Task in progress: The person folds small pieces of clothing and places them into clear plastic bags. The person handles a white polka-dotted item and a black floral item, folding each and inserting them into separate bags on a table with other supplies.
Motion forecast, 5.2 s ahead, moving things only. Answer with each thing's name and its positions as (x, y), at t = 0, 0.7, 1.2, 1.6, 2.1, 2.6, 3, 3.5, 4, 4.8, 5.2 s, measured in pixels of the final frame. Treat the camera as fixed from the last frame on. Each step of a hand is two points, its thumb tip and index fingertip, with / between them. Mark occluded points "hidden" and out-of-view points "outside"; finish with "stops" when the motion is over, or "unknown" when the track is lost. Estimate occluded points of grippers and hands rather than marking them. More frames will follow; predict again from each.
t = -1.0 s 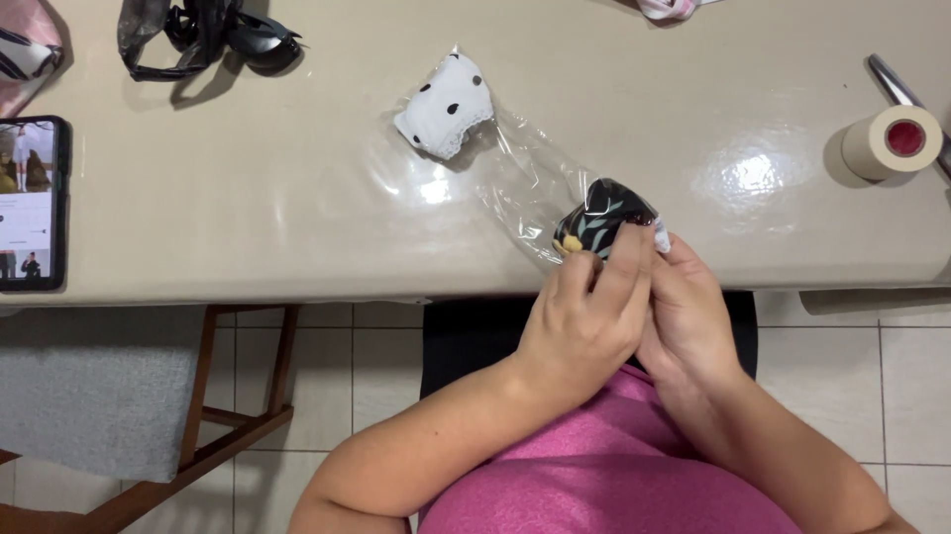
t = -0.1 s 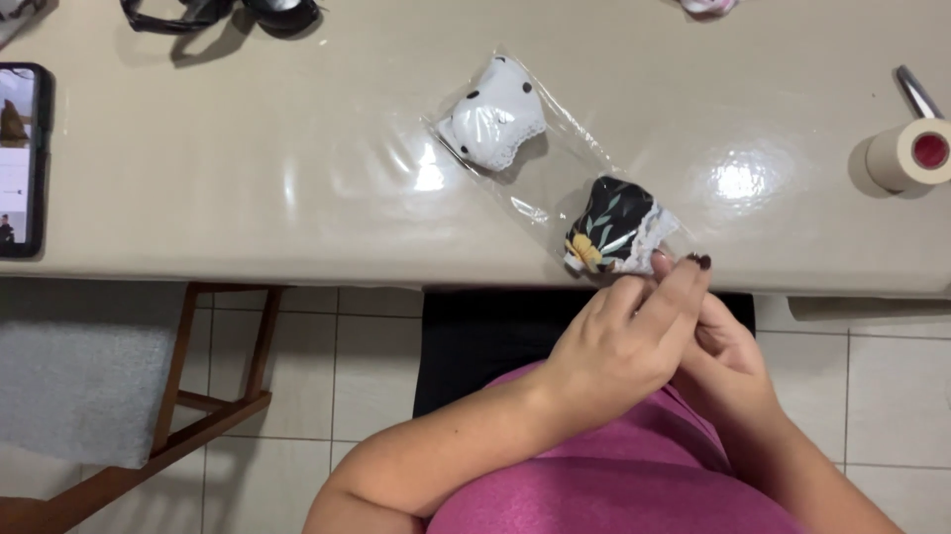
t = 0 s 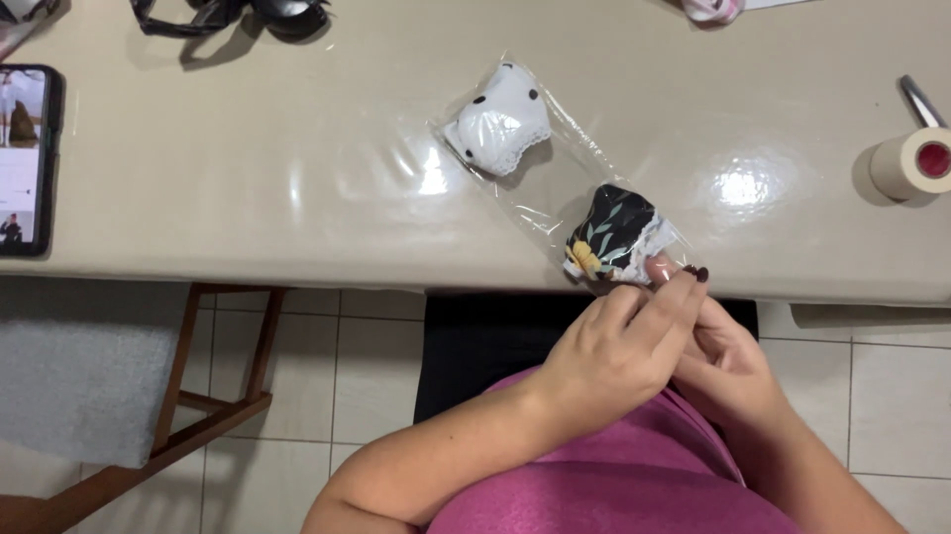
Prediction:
clear plastic bag with polka-dot garment: (562, 182) (567, 180) (570, 181) (561, 181) (544, 201) (527, 192) (616, 159) outside outside stops
folded black floral underwear: (617, 234) (598, 228) (577, 209) (576, 210) (555, 203) (545, 192) (588, 165) (474, 5) (436, 6) stops
pink thong with white lace trim: (713, 10) (713, 10) (713, 10) (713, 10) (713, 10) (713, 10) (713, 10) outside outside outside outside
left hand: (661, 313)/(698, 282) (662, 319)/(694, 292) (666, 330)/(690, 308) (662, 338)/(699, 313) (650, 377)/(688, 353) (615, 346)/(637, 329) (611, 226)/(652, 196) (516, 11)/outside (706, 29)/outside outside outside
right hand: (663, 350)/(661, 274) (714, 343)/(646, 261) (693, 311)/(607, 251) (720, 340)/(638, 247) (717, 299)/(593, 235) (683, 293)/(607, 248) (730, 238)/(692, 238) (752, 10)/outside outside outside outside

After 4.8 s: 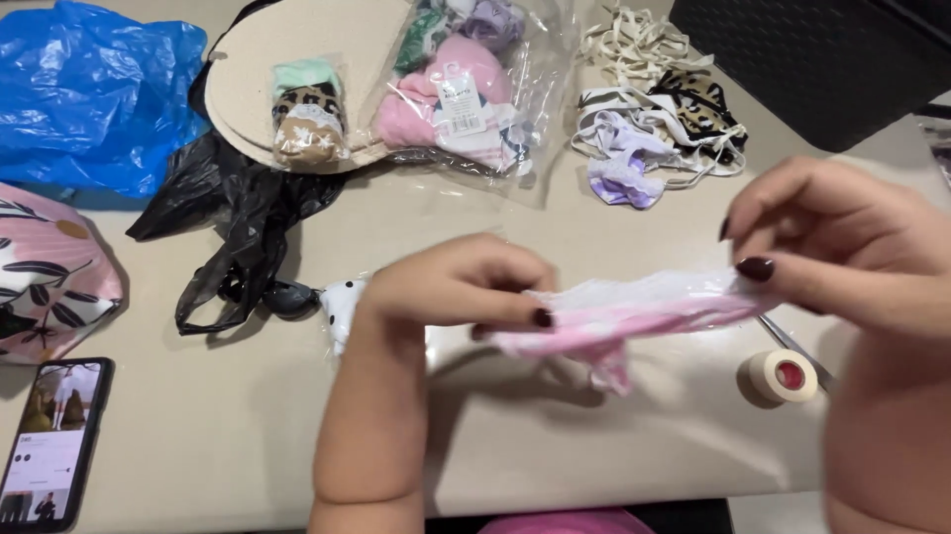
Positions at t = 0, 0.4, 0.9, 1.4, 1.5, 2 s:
pink thong with white lace trim: (617, 322) (584, 322) (556, 337) (606, 309) (606, 318) (582, 261)
left hand: (544, 309)/(532, 328) (397, 304)/(387, 301) (367, 285)/(351, 308) (411, 318)/(363, 310) (407, 317)/(365, 307) (389, 253)/(377, 244)
right hand: (754, 269)/(732, 234) (820, 309)/(791, 289) (830, 283)/(821, 257) (865, 269)/(849, 256) (871, 280)/(839, 261) (820, 219)/(830, 220)

